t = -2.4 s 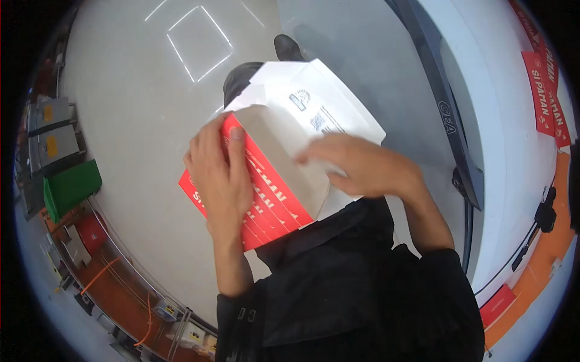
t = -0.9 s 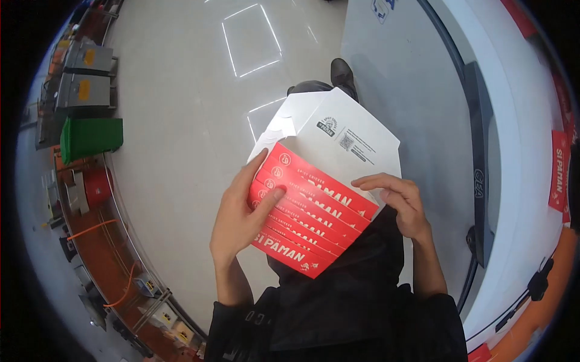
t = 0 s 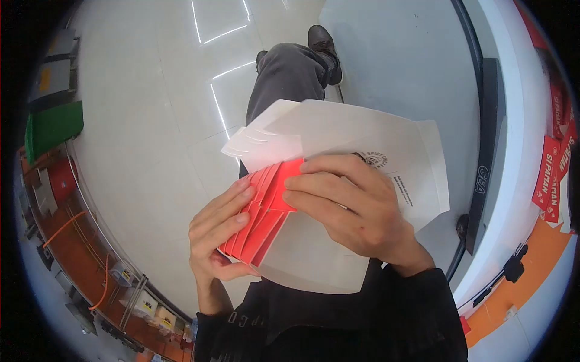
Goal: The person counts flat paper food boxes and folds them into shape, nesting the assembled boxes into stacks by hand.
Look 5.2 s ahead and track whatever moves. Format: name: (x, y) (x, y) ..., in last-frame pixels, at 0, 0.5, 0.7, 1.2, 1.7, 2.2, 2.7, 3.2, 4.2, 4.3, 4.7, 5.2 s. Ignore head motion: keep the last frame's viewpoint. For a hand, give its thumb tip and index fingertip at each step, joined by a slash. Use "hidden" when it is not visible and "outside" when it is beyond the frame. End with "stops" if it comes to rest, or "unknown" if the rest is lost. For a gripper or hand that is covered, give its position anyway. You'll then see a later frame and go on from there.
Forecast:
stack of nested red and white food boxes: (285, 213) (294, 216) (288, 198) (280, 188) (282, 185) (282, 191) (285, 193) (284, 172) (289, 165) (289, 167) (288, 168) (288, 180)
left hand: (268, 279)/(250, 211) (270, 248)/(247, 182) (256, 203)/(230, 157) (213, 184)/(211, 136) (210, 166)/(224, 167) (221, 200)/(205, 176) (183, 181)/(212, 147) (182, 139)/(229, 147) (200, 127)/(219, 143) (197, 132)/(220, 144) (189, 141)/(220, 146) (229, 181)/(189, 128)
right hand: (310, 206)/(296, 196) (297, 161)/(279, 148) (312, 128)/(298, 97) (344, 158)/(324, 124) (344, 152)/(329, 134) (348, 179)/(359, 153) (377, 150)/(348, 130) (378, 112)/(340, 119) (376, 123)/(354, 134) (373, 122)/(353, 133) (369, 111)/(349, 133) (348, 157)/(360, 100)

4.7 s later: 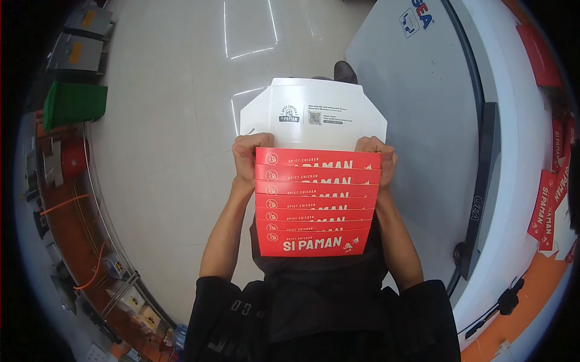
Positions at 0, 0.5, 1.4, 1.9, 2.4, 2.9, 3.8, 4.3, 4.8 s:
stack of nested red and white food boxes: (316, 186) (321, 192) (335, 200) (325, 185) (308, 182) (262, 193) (274, 185) stops
single red and white paper food box: (558, 213) (558, 213) (558, 213) hidden (441, 197) (375, 164) (347, 176) (341, 172) (340, 174)
left hand: (237, 148)/(256, 158) (276, 185)/(244, 136) (321, 160)/(329, 95) (336, 245)/(334, 181) (326, 212)/(313, 152) (292, 212)/(262, 161) (305, 180)/(296, 132) (315, 178)/(306, 131) (308, 177)/(302, 128)
right hand: (387, 146)/(367, 164) (369, 180)/(382, 136) unknown

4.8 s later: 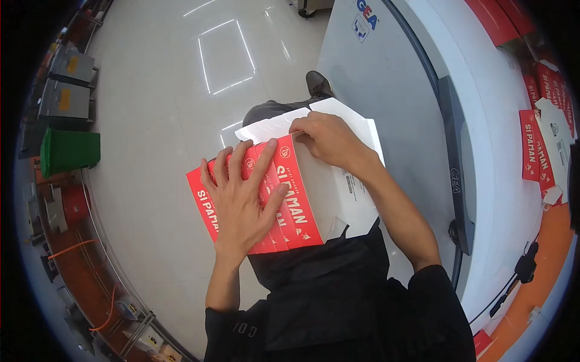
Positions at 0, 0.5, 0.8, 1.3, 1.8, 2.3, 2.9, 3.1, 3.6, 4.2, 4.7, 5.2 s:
stack of nested red and white food boxes: (254, 195) (255, 194) (259, 191) (260, 190) (267, 191) (266, 194) (269, 199) (274, 207) (286, 208) stops
single red and white paper food box: (321, 181) (324, 180) (325, 179) (308, 173) (311, 170) (311, 173) (304, 162) (282, 158) (274, 161) stops
left hand: (284, 185)/(271, 143) (288, 182)/(277, 143) (293, 180)/(283, 142) (265, 170)/(251, 135) (268, 163)/(254, 131) (271, 163)/(256, 130) (254, 167)/(236, 135) (231, 196)/(208, 166) (225, 198)/(235, 171) (225, 202)/(236, 185) (224, 189)/(228, 172) (238, 200)/(230, 176)
right hand: (301, 138)/(297, 133) (308, 139)/(300, 135) (292, 141)/(285, 119) (329, 218)/(318, 214) (325, 215)/(322, 214) (326, 217)/(320, 214) (329, 196)/(326, 190) (336, 169)/(329, 148) (330, 175)/(315, 153) (325, 171)/(316, 159) (331, 167)/(330, 142) (325, 201)/(333, 174)

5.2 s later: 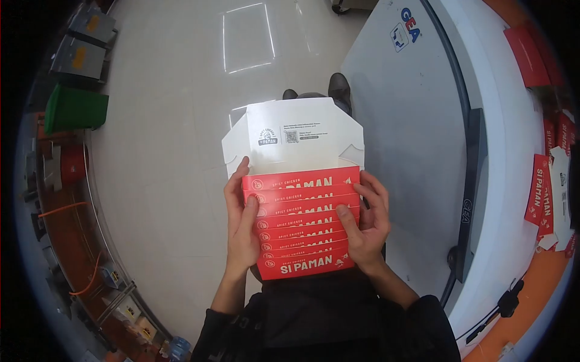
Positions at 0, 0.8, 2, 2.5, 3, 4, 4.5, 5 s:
left hand: (253, 195)/(247, 166) (247, 192)/(241, 162) (343, 168)/(330, 172) (345, 178)/(332, 177) (308, 190)/(290, 181) (246, 217)/(251, 207) (244, 212)/(250, 203) (245, 210)/(251, 201)
right hand: (341, 209)/(354, 183) (337, 205)/(351, 176) (336, 211)/(348, 184) (336, 206)/(349, 183) (339, 208)/(355, 176) (338, 186)/(344, 169) (338, 183)/(341, 157) (316, 218)/(337, 158)

